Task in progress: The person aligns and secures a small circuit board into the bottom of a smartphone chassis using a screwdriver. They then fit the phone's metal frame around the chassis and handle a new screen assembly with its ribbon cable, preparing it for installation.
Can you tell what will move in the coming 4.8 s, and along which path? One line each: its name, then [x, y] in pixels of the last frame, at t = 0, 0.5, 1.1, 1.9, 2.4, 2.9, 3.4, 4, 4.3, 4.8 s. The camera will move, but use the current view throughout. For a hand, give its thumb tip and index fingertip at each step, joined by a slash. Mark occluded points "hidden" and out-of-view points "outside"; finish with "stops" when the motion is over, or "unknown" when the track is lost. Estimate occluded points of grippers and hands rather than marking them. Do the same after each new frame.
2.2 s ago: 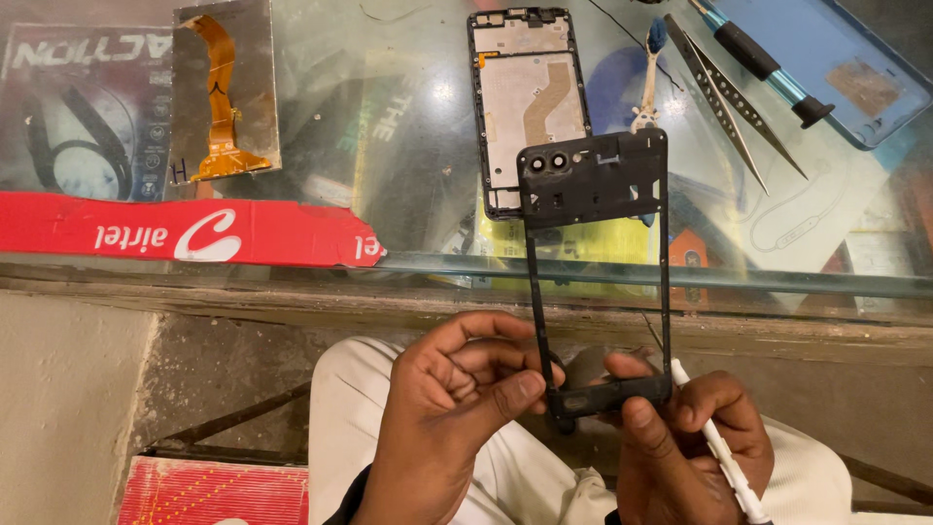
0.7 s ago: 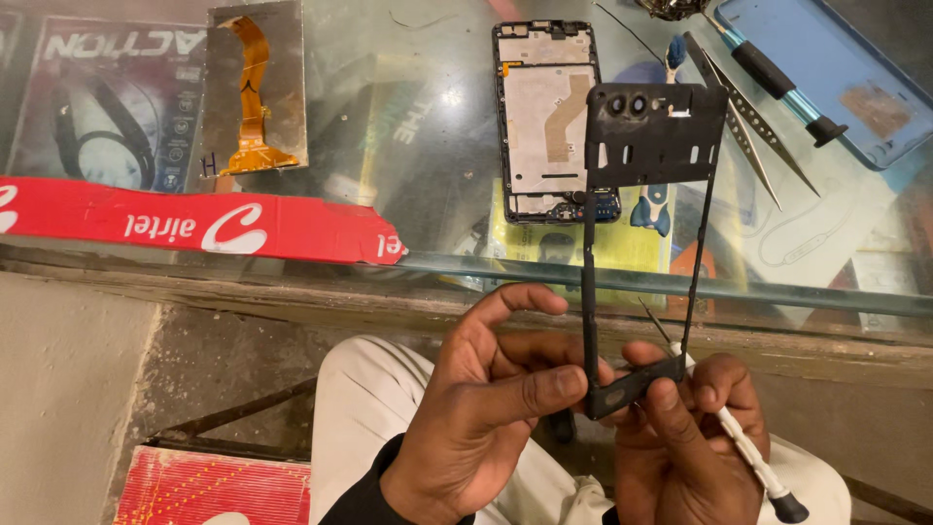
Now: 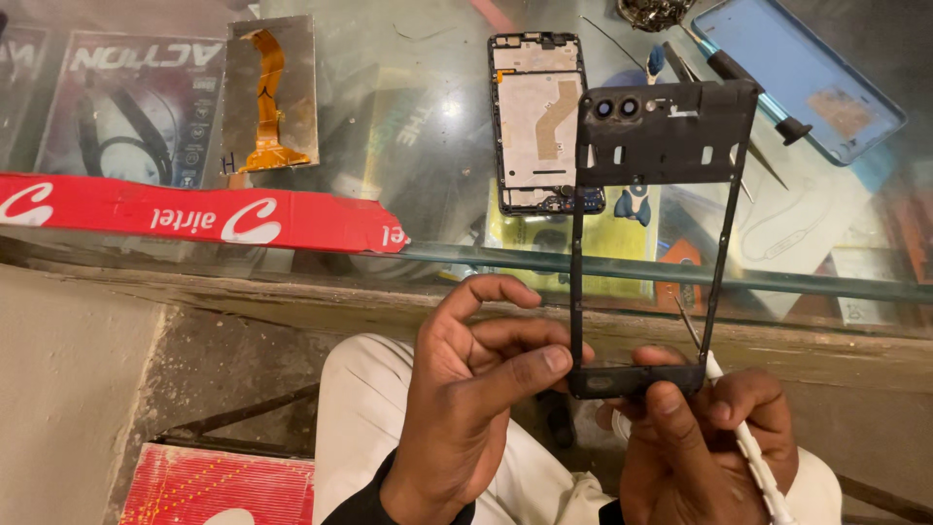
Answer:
black plastic phone frame: [655, 241] [641, 252] [650, 278] [579, 327] [506, 336] [505, 332] [510, 323] [572, 20] [557, 38] [555, 96]
white precision screwdriver: [742, 433] [741, 438] [723, 446] [698, 462] [777, 368] [731, 195] [764, 205] [760, 149] [737, 161] [714, 192]
blue and white toothbrush: [643, 139] [643, 139] [643, 139] [643, 139] [643, 139] [685, 122] [697, 112] stops
left hand: [555, 356]/[531, 298] [568, 362]/[551, 315] [563, 382]/[559, 351] [523, 409]/[519, 374] [463, 417]/[461, 385] [458, 414]/[459, 382] [468, 400]/[465, 367] [516, 102]/[513, 74] [514, 119]/[501, 87] [517, 143]/[508, 124]
right hand: [670, 394]/[710, 420] [663, 392]/[710, 405] [653, 407]/[697, 425] [617, 441]/[664, 443] [688, 327]/[723, 342] [688, 172]/[712, 193] [706, 168]/[726, 181] [654, 139]/[707, 126] [631, 162]/[682, 145] [616, 182]/[657, 181]

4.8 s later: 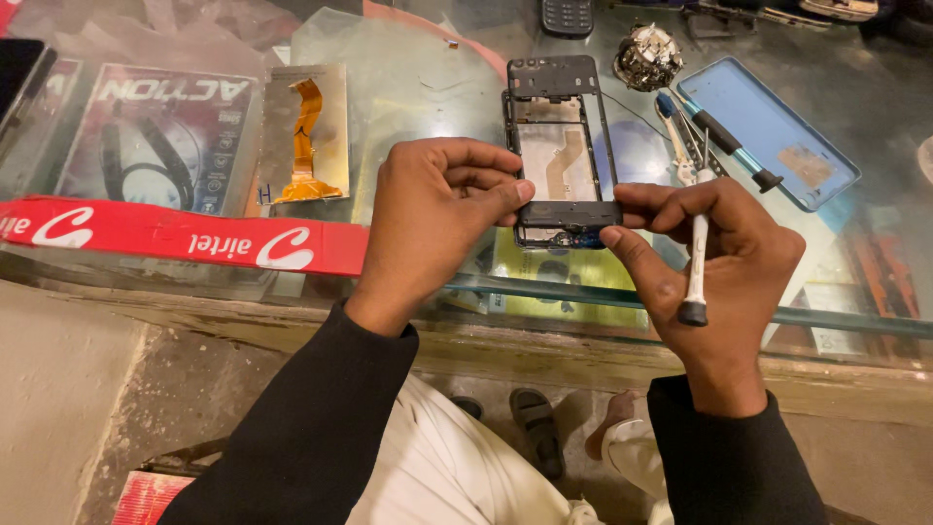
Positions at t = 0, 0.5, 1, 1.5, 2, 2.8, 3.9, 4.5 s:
black plastic phone frame: [561, 146] [555, 164] stops
white precision screwdriver: [700, 233] [688, 246] [682, 245] [676, 241] [678, 249] [675, 259] stops
left hand: [527, 184]/[517, 166] [523, 193]/[516, 172] [516, 198]/[515, 183] [518, 197]/[516, 188] [523, 207]/[520, 194] [536, 254]/[547, 235] [538, 253]/[553, 238] [532, 251]/[554, 239]
right hand: [614, 221]/[650, 221] [613, 234]/[645, 232] [607, 235]/[636, 236] [608, 238]/[636, 236] [615, 239]/[643, 248] [617, 241]/[632, 247] stops

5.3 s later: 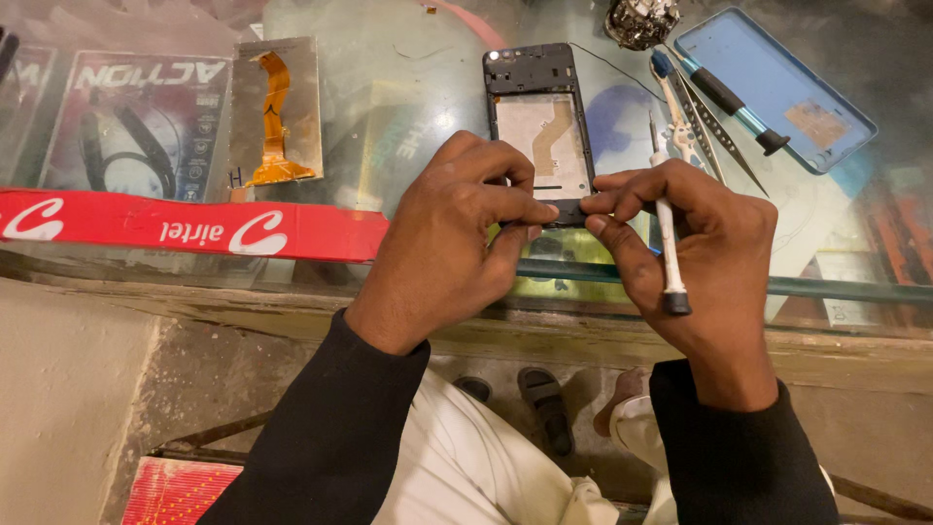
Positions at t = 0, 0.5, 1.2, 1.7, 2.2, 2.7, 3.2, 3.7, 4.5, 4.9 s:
white precision screwdriver: [665, 219] [699, 202] [669, 199] [657, 203] [658, 202] [662, 201] [661, 201] [657, 199] [651, 194] [649, 198]
left hand: [515, 226]/[547, 221] [532, 233]/[543, 213] [542, 229]/[547, 200] [502, 163]/[498, 122] [497, 163]/[501, 127] [489, 167]/[497, 116] [494, 165]/[499, 129] [501, 168]/[497, 131] [512, 161]/[511, 145] [535, 187]/[507, 151]
right hand: [603, 215]/[620, 219] [632, 203]/[653, 208] [601, 214]/[636, 209] [594, 206]/[613, 200] [588, 204]/[619, 201] [591, 202]/[619, 199] [589, 203]/[617, 199] [584, 203]/[619, 203] [577, 214]/[596, 193] [573, 215]/[588, 199]

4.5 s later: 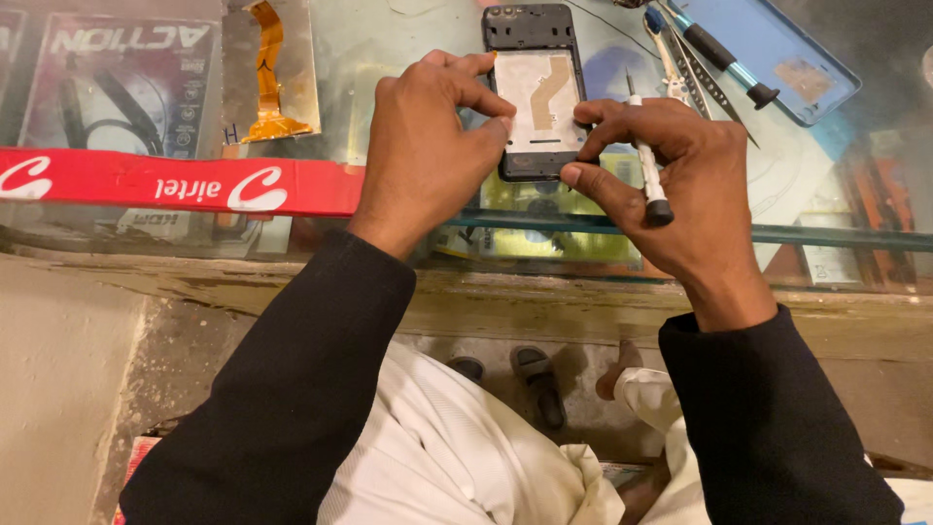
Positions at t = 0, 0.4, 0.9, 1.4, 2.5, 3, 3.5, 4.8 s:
white precision screwdriver: [644, 152] [642, 156] [655, 158] [655, 164] [658, 176] [712, 161] [632, 174] [630, 175]
left hand: [506, 123]/[504, 107] [529, 149]/[500, 113] [508, 131]/[516, 100] [516, 197]/[526, 158] [512, 194]/[501, 170] [508, 192]/[504, 153] [478, 48]/outside [535, 69]/[546, 7]
right hand: [571, 174]/[590, 152] [567, 175]/[582, 159] [579, 180]/[591, 166] [584, 184]/[583, 152] [589, 182]/[587, 174] [647, 171]/[644, 151] [570, 170]/[583, 147] [578, 175]/[587, 149]

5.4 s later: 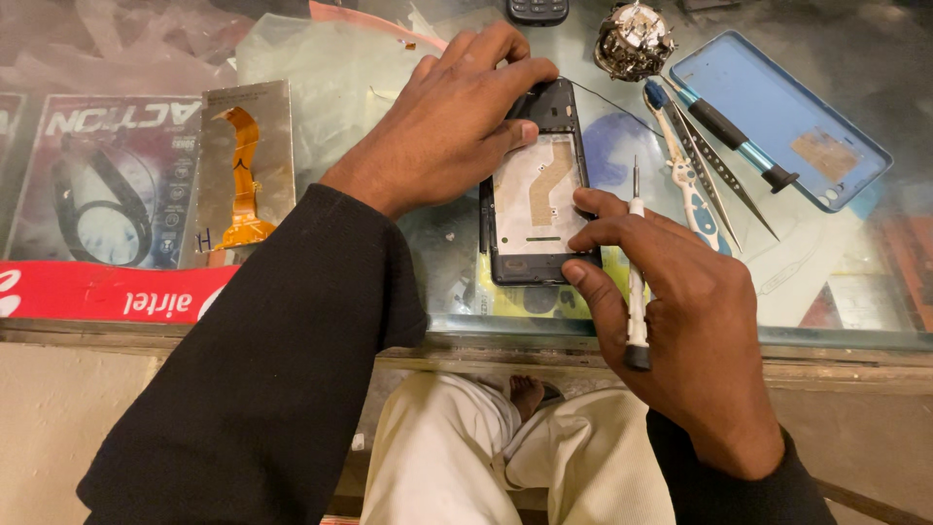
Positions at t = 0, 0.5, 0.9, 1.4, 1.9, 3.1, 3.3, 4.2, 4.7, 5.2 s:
left hand: [530, 138]/[547, 74] [523, 125]/[524, 75] [530, 119]/[528, 73] [533, 121]/[524, 86] [497, 179]/[529, 89] [481, 226]/[529, 90] [481, 227]/[529, 89] [487, 237]/[527, 92] [478, 233]/[532, 91] [482, 235]/[536, 89]

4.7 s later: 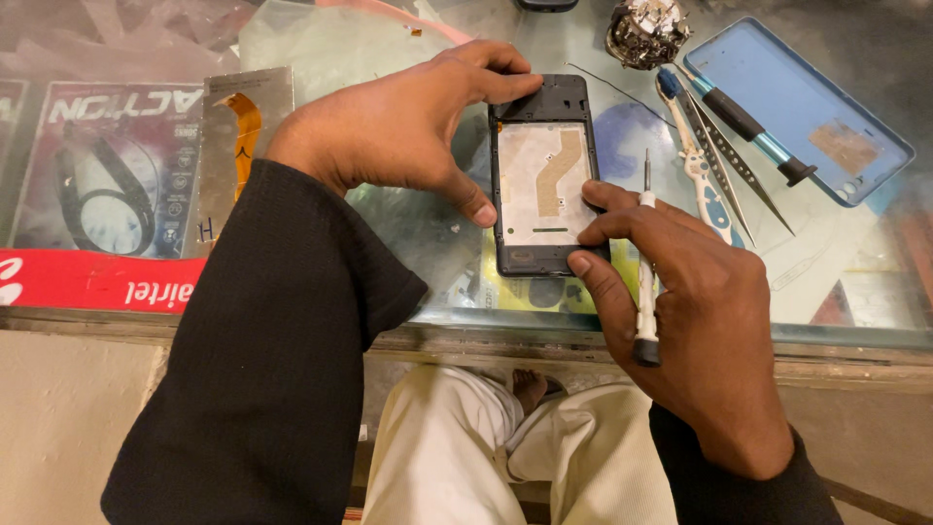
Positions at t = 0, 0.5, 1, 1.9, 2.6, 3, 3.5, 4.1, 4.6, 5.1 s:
white precision screwdriver: [647, 262] [649, 262] [647, 262] [648, 262] [648, 263] [654, 256] [664, 254] [595, 176] [588, 174] [592, 149]
left hand: [483, 225]/[541, 80] [487, 227]/[545, 77] [482, 226]/[539, 81] [499, 216]/[539, 80] [495, 230]/[544, 82] [499, 226]/[542, 85] [502, 228]/[536, 92] [508, 224]/[541, 91] [508, 227]/[517, 100] [518, 185]/[512, 98]
right hand: [585, 255]/[595, 236] [587, 256]/[597, 237] [585, 257]/[598, 238] [585, 257]/[598, 238] [583, 257]/[597, 238] [586, 256]/[605, 235] [587, 254]/[607, 232] [569, 160]/[590, 131] [560, 163]/[568, 116] [554, 145]/[594, 114]

